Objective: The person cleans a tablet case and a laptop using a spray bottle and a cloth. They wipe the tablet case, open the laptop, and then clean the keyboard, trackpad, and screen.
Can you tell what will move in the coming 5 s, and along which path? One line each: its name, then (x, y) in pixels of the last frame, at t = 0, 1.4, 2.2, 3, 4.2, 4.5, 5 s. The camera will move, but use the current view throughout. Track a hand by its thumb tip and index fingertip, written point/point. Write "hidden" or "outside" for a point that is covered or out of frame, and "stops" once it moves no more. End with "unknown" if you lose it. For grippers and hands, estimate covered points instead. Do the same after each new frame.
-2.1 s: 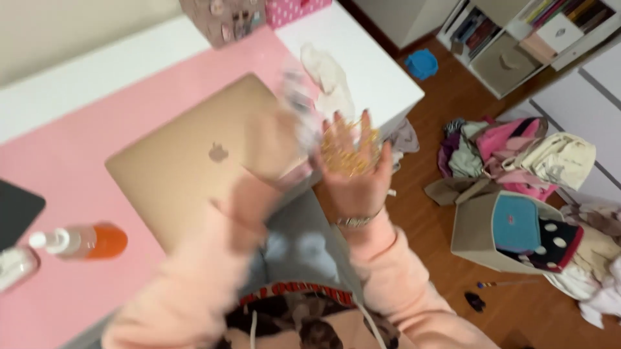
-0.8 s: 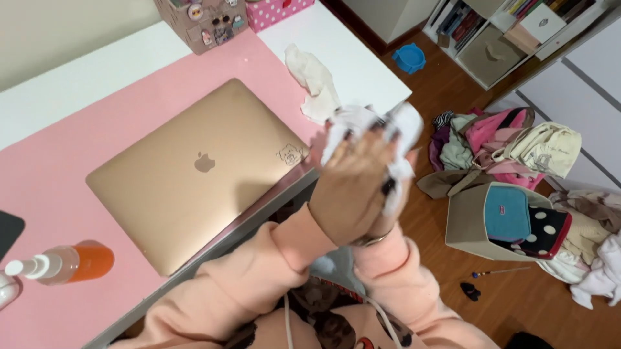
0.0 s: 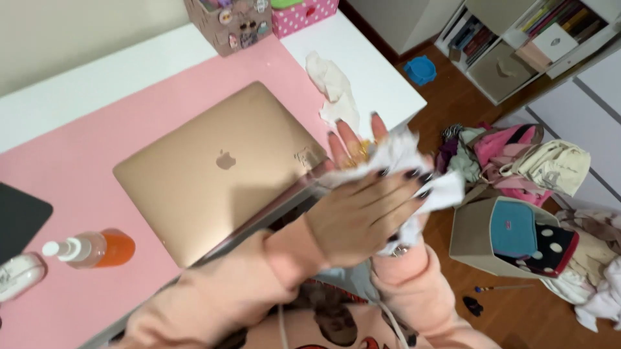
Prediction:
round gold-flecked coaster: (361, 157) (361, 168) (373, 146) (369, 143) (320, 47) stops
crumpled white cloth: (408, 170) (364, 120) (399, 156) (381, 152) (294, 66) (300, 64) (214, 167)
off-white wipe: (333, 89) (333, 89) (333, 89) (333, 89) (355, 84) (360, 74) (370, 87)
left hand: (402, 209)/(423, 191) (333, 102)/(337, 77) (359, 159)/(376, 147) (372, 184)/(390, 170) (288, 50)/(287, 51) (292, 46)/(294, 47) (213, 153)/(206, 143)
right hand: (399, 165)/(379, 123) (402, 140)/(375, 109) (428, 134)/(380, 95) (418, 131)/(371, 101) (370, 97)/(364, 88) (371, 99)/(371, 79) (275, 201)/(259, 179)

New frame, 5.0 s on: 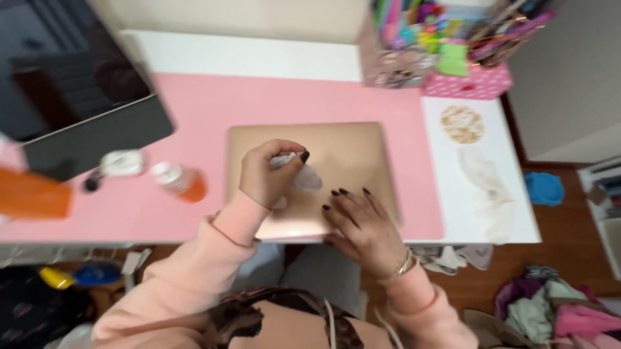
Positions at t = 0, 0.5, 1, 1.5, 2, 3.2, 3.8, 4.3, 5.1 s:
crumpled white cloth: (299, 174) (174, 233) (170, 213) (180, 212) (224, 230) (264, 202) (291, 242) (299, 244) (235, 272)
rose gold laptop: (312, 177) (305, 180) (288, 170) (280, 171) (281, 166) (324, 156) (298, 155) (293, 150) (292, 158)
orange spray bottle: (180, 181) (180, 181) (180, 181) (184, 176) (157, 163) stops
left hand: (306, 163)/(307, 151) (174, 215)/(161, 199) (184, 203)/(159, 170) (190, 197)/(176, 165) (223, 213)/(209, 221) (288, 159)/(284, 163) (306, 216)/(311, 205) (296, 220)/(289, 192) (230, 233)/(239, 222)
right hand: (328, 236)/(329, 210) (293, 236)/(290, 208) (280, 222)/(277, 195) (281, 223)/(280, 194) (318, 246)/(313, 230) (368, 132)/(375, 115) (289, 111)/(289, 104) (304, 206)/(294, 175) (310, 186)/(307, 164)

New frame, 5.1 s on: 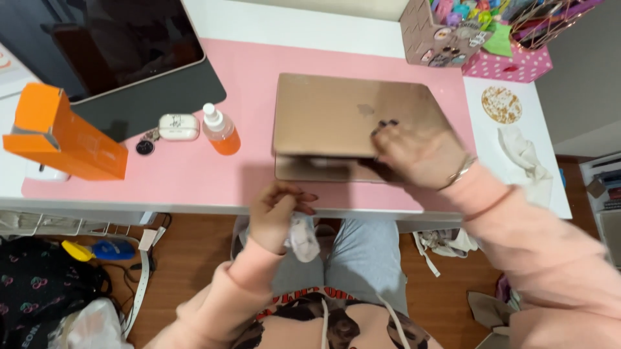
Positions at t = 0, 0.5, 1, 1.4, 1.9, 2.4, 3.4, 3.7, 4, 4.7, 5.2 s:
crumpled white cloth: (303, 238) (294, 217) (302, 211) (307, 183) (313, 185) (322, 183) (337, 160) (306, 160) (263, 136) (237, 140) (237, 140)
off-white wipe: (526, 163) (526, 163) (526, 163) (526, 163) (526, 163) (526, 163) (526, 163) (526, 163) (526, 163) (523, 168) (547, 140)
rose gold laptop: (363, 128) (361, 111) (359, 96) (358, 86) stops
orange spray bottle: (221, 132) (221, 132) (221, 132) (221, 132) (221, 132) (221, 132) (221, 132) (221, 132) (225, 121) (388, 161) (500, 159)
clear keyboard cover: hidden (358, 106) (358, 106) (358, 106) (357, 105) (460, 114) hidden hidden hidden hidden hidden
left hand: (297, 200)/(305, 190) (289, 177)/(295, 168) (300, 168)/(307, 156) (309, 137)/(302, 113) (326, 138)/(316, 118) (336, 132)/(336, 124) (323, 160)/(313, 151) (238, 143)/(212, 134) (240, 122)/(207, 105) (402, 179)/(397, 134) (500, 180)/(537, 121)

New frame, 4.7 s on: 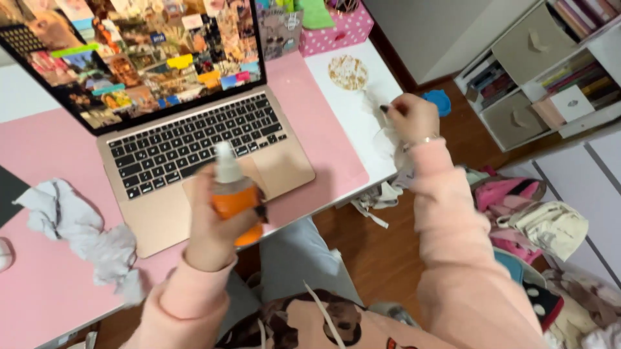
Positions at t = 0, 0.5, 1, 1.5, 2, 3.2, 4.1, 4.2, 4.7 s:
off-white wipe: (386, 126) (383, 103) (413, 91) (400, 108) (244, 149) (112, 153) (161, 168) (122, 194) (247, 150)
orange spray bottle: (236, 199) (332, 154) (376, 125) (328, 155) (179, 222) (123, 239) (107, 246) (102, 248) (99, 247)
left hand: (255, 212)/(230, 169) (341, 173)/(342, 109) (385, 142)/(400, 88) (326, 162)/(339, 120) (203, 215)/(146, 180) (145, 234)/(73, 197) (128, 233)/(34, 209) (123, 240)/(28, 217) (127, 237)/(37, 213)
right hand: (394, 109)/(393, 107) (396, 99)/(430, 70) (430, 96)/(435, 65) (476, 109)/(444, 62) (268, 175)/(242, 141) (133, 185)/(101, 155) (151, 223)/(146, 177) (108, 258)/(89, 215) (246, 187)/(258, 145)

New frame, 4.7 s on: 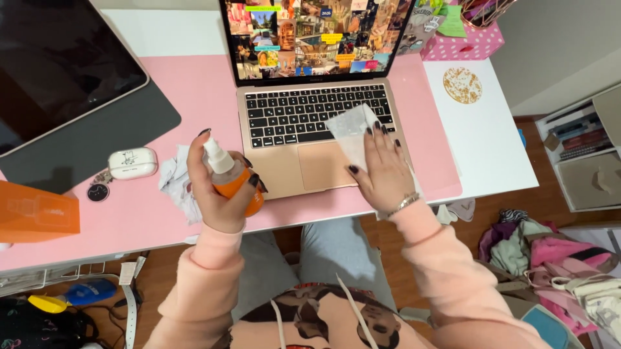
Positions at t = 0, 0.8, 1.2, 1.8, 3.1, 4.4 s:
off-white wipe: (357, 134) (351, 87) (313, 100) (311, 102) (293, 83) (374, 101)
orange spray bottle: (233, 180) (242, 178) (243, 179) (236, 165) (249, 115) (251, 113)
left hand: (252, 179)/(204, 136) (263, 182)/(229, 137) (264, 183)/(230, 139) (257, 170)/(219, 124) (268, 119)/(240, 91) (270, 126)/(244, 88)
right hand: (346, 167)/(365, 132) (342, 99)/(352, 79) (263, 109)/(264, 90) (314, 104)/(313, 88) (309, 90)/(295, 80) (387, 84)/(369, 79)

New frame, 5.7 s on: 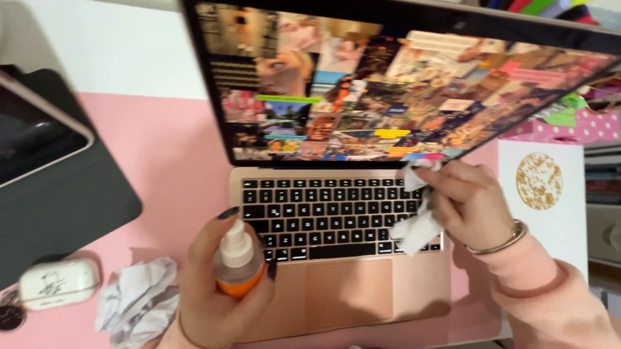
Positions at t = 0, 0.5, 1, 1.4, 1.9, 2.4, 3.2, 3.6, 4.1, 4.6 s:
crumpled white cloth: (138, 301) (138, 301) (138, 301) (138, 301) (138, 301) (138, 301) (243, 307) (256, 199) (427, 186) (230, 240)
off-white wipe: (419, 213) (299, 194) (318, 203) (316, 268) (409, 282) (284, 299) (172, 219) stops
orange spray bottle: (240, 264) (233, 273) (208, 274) (186, 315) outside outside outside outside outside outside
left hand: (265, 270)/(232, 219) (257, 278)/(228, 228) (233, 279)/(193, 222) (217, 308)/(139, 262) outside outside outside outside outside outside
right hand: (439, 188)/(415, 173) (304, 194)/(275, 168) (310, 189)/(284, 174) (241, 263)/(211, 218) (383, 249)/(405, 203) (258, 283)/(204, 285) (251, 348)/(224, 328) (269, 226)/(251, 200) (404, 219)/(409, 185) (211, 304)/(220, 253)

